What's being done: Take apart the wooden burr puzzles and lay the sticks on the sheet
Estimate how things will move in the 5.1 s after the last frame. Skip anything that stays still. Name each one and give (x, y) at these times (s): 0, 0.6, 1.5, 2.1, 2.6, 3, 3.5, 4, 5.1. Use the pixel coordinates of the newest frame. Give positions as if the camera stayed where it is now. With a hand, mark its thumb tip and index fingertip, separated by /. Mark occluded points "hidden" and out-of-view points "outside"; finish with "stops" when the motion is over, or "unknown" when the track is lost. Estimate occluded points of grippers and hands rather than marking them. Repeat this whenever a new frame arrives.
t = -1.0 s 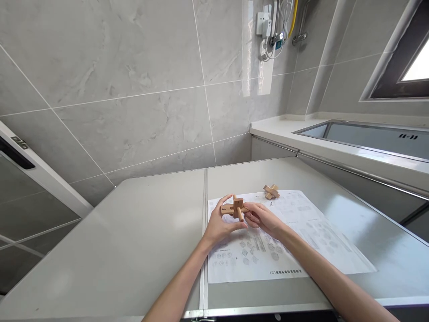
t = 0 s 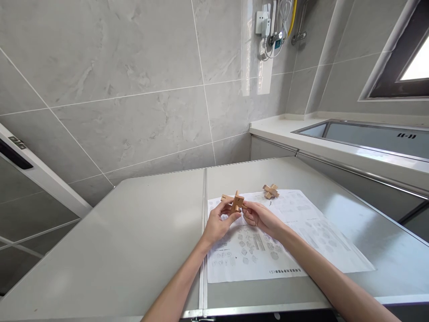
flat wooden piece with C-shaped notch: (237, 204) (235, 203) (213, 205) hidden hidden hidden hidden hidden hidden
flat wooden piece with side notches: (231, 200) (239, 192) (237, 198) (232, 207) (231, 208) (231, 207) (232, 206) (233, 204) (233, 209)
flat wooden piece with central slot: (237, 200) (243, 192) (242, 200) (236, 208) (235, 209) (237, 209) (240, 207) (243, 204) (244, 214)
left hand: (242, 213)/(238, 200) (236, 207)/(238, 200) (217, 203)/(213, 211) (227, 202)/(229, 207) (228, 202)/(230, 206) (228, 201)/(229, 206) (227, 201)/(229, 205) (226, 200)/(228, 204) (230, 210)/(227, 209)
right hand: (243, 201)/(247, 213) (249, 194)/(253, 205) (246, 197)/(253, 211) (243, 203)/(243, 210) (242, 206)/(234, 205) (243, 205)/(235, 206) (242, 204)/(238, 205) (245, 200)/(241, 202) (245, 211)/(243, 202)

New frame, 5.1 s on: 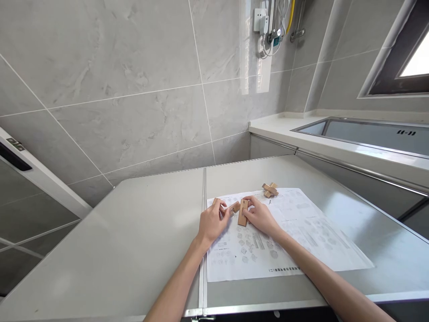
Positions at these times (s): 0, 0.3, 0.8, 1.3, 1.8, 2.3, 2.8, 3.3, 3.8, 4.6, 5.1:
flat wooden piece with side notches: (233, 208) (233, 211) (231, 214) (222, 211) (222, 211) (221, 208) (216, 209) stops
flat wooden piece with central slot: (243, 213) (245, 212) (238, 212) (226, 210) (227, 209) (227, 208) (223, 206) stops
left hand: (229, 209)/(227, 209) (232, 215)/(231, 214) (225, 210)/(227, 209) (232, 214)/(225, 203) (233, 216)/(228, 202) (225, 208)/(222, 199) (212, 200)/(208, 196) (211, 199)/(208, 196) (220, 204)/(214, 194) (248, 229)/(246, 207) (250, 230)/(248, 208)
right hand: (244, 210)/(242, 201) (246, 208)/(244, 199) (243, 211)/(238, 204) (242, 224)/(227, 204) (241, 227)/(226, 204) (240, 225)/(226, 206) (240, 215)/(231, 216) (240, 221)/(243, 229) (242, 217)/(246, 222) (256, 198)/(262, 202) (266, 192)/(268, 184)

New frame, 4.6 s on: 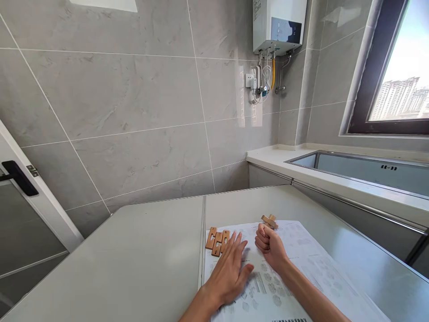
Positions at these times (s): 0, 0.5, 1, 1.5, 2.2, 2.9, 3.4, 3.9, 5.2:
notched square wooden stick: (269, 221) (269, 221) (269, 221) (269, 218) (265, 218) (241, 243) (233, 241) (233, 243) (231, 239)
notched square wooden stick: (269, 221) (269, 221) (269, 221) (269, 218) (265, 218) (243, 244) (234, 241) (233, 244) (227, 240)
notched square wooden stick: (269, 221) (269, 221) (269, 221) (269, 218) (265, 218) (240, 244) (233, 241) (232, 244) (226, 239)
left hand: (252, 269)/(249, 242) (254, 270)/(251, 243) (253, 271)/(251, 245) (253, 272)/(251, 245) (251, 269)/(250, 245) (251, 260)/(240, 233) (244, 250)/(235, 234) (245, 250)/(236, 237) (237, 239)/(231, 235)
right hand: (259, 232)/(265, 237) (269, 226)/(270, 216) (268, 224)/(270, 214) (268, 224)/(272, 216) (272, 219)/(272, 221) (253, 230)/(254, 246) (240, 237)/(232, 241) (238, 250)/(236, 251) (238, 238)/(235, 236)

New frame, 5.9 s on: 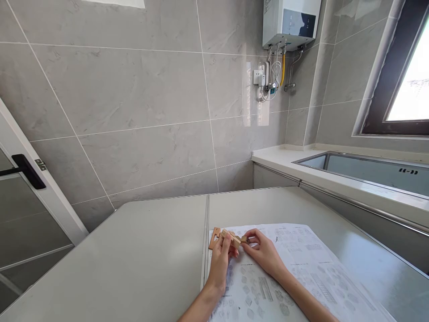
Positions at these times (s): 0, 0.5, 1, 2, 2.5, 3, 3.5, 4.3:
notched square wooden stick: (234, 240) (235, 241) (236, 247) (248, 234) (247, 235) (253, 239) (248, 243) (245, 242)
notched square wooden stick: (231, 238) (232, 238) (230, 242) (236, 244) (236, 248) (238, 247) (236, 245) (234, 244)
left hand: (229, 233)/(236, 242) (229, 232)/(238, 246) (224, 233)/(240, 238) (248, 251)/(236, 237) (247, 260)/(237, 240) (248, 259)/(238, 237) (241, 251)/(237, 235) (240, 252)/(240, 234)
right hand: (241, 243)/(245, 240) (244, 245)/(245, 243) (238, 262)/(234, 230) (245, 240)/(247, 227) (245, 240)/(247, 229) (252, 247)/(250, 229) (248, 253)/(243, 232) (246, 252)/(242, 232)

